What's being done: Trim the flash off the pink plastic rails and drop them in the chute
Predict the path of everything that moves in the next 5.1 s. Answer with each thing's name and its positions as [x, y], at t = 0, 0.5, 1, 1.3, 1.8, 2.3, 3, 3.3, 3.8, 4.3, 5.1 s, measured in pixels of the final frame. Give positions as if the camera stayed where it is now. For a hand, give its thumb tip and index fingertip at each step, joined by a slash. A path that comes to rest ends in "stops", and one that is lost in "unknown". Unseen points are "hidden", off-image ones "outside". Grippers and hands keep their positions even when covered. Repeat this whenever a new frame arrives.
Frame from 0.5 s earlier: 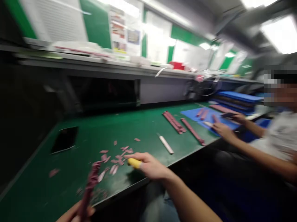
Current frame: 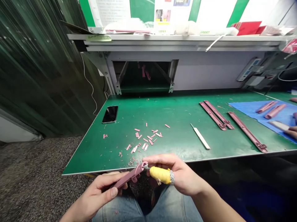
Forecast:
pink plastic rail: [114, 187] [111, 181] [97, 175] [94, 176] [127, 185] [132, 190] [119, 165] [125, 173] [135, 182] [135, 187] [130, 182]
small metal trimming knife: [150, 168] [150, 166] [150, 165] [152, 164] [147, 147] [145, 144] [141, 173] [137, 164] [149, 137] [148, 141] [151, 140]
left hand: [118, 187]/[129, 175] [114, 185]/[118, 171] [96, 177]/[102, 172] [96, 180]/[103, 174] [126, 159]/[130, 156] [135, 164]/[135, 162] [118, 137]/[121, 136] [125, 142]/[129, 138] [138, 153]/[140, 147] [137, 157]/[139, 160] [139, 162]/[139, 153]
right hand: [153, 175]/[142, 163] [153, 170]/[141, 158] [152, 171]/[142, 158] [154, 168]/[143, 159] [151, 154]/[143, 151] [140, 147]/[148, 145] [142, 189]/[136, 177] [139, 168]/[136, 161] [151, 140]/[148, 135] [152, 145]/[148, 139] [156, 144]/[148, 141]

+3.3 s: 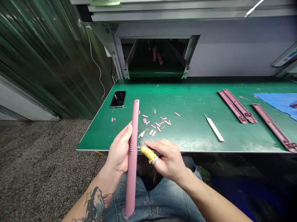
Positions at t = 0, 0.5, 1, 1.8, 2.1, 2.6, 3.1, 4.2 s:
pink plastic rail: [133, 154] [143, 163] [141, 168] [137, 164] [139, 166] [137, 162] [140, 165] [125, 143]
small metal trimming knife: [145, 147] [159, 122] [157, 126] [161, 126] [154, 128] [159, 126] [156, 131] [158, 174]
left hand: [133, 125]/[137, 121] [147, 137]/[148, 131] [145, 140]/[147, 144] [147, 145]/[147, 137] [152, 147]/[149, 137] [145, 143]/[145, 137] [145, 147]/[145, 139] [128, 121]/[129, 114]
right hand: [147, 151]/[144, 144] [161, 125]/[157, 120] [162, 130]/[158, 124] [166, 129]/[158, 126] [161, 135]/[155, 127] [162, 130]/[157, 130] [153, 132]/[161, 134] [159, 180]/[154, 189]

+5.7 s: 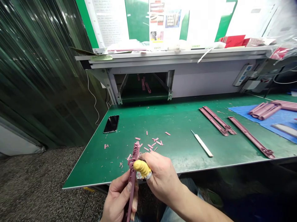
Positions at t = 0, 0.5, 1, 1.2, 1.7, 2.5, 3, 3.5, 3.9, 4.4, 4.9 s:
pink plastic rail: [130, 194] [133, 182] [56, 211] hidden hidden [166, 113] [161, 119] [119, 157] [117, 130] [125, 122] [111, 155]
small metal trimming knife: [141, 171] [146, 180] [152, 190] [144, 210] [156, 207] [192, 154] [206, 168] [172, 156] [154, 151] [161, 151] [159, 153]
left hand: [130, 182]/[134, 171] [107, 197]/[115, 180] outside/[90, 194] unknown

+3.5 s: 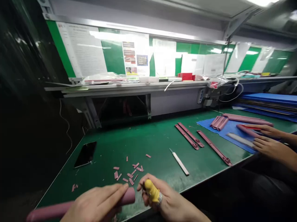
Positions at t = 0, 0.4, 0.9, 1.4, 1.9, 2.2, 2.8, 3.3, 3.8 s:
pink plastic rail: [84, 205] [85, 168] [93, 158] [70, 207] outside outside outside [97, 194] [97, 196]
small metal trimming knife: [144, 187] [127, 185] [136, 182] [132, 186] [126, 185] [123, 183] [148, 165] outside outside
left hand: [112, 204]/[125, 184] [101, 186]/[120, 179] [109, 181]/[131, 176] [103, 206]/[118, 184] [108, 216]/[116, 184] [109, 215]/[113, 182] outside/[119, 193] [102, 174]/[103, 171] [94, 175]/[102, 171]
right hand: [145, 195]/[141, 193] [121, 202]/[129, 189] [131, 183]/[140, 184] [134, 182]/[138, 188] [125, 185]/[135, 191] [124, 181]/[132, 188] [137, 168]/[140, 175] outside outside

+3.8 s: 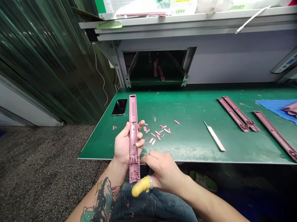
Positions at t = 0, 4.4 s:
pink plastic rail: [134, 139] [241, 116]
small metal trimming knife: [144, 163] [173, 125]
left hand: [131, 123]/[138, 122] [152, 142]/[156, 147]
right hand: [139, 191]/[143, 169] [166, 128]/[166, 123]

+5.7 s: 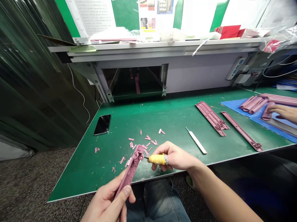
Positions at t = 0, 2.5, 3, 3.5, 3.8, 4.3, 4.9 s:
pink plastic rail: hidden [122, 200] [124, 208] [125, 203] [115, 174] [128, 197] [113, 172]
small metal trimming knife: [149, 158] [152, 151] [141, 152] [139, 155] [140, 151] [140, 145] [138, 152]
right hand: [152, 161]/[149, 163] [152, 154]/[143, 146] [139, 156]/[146, 155] [138, 162]/[146, 163] outside [134, 154]/[140, 146] outside

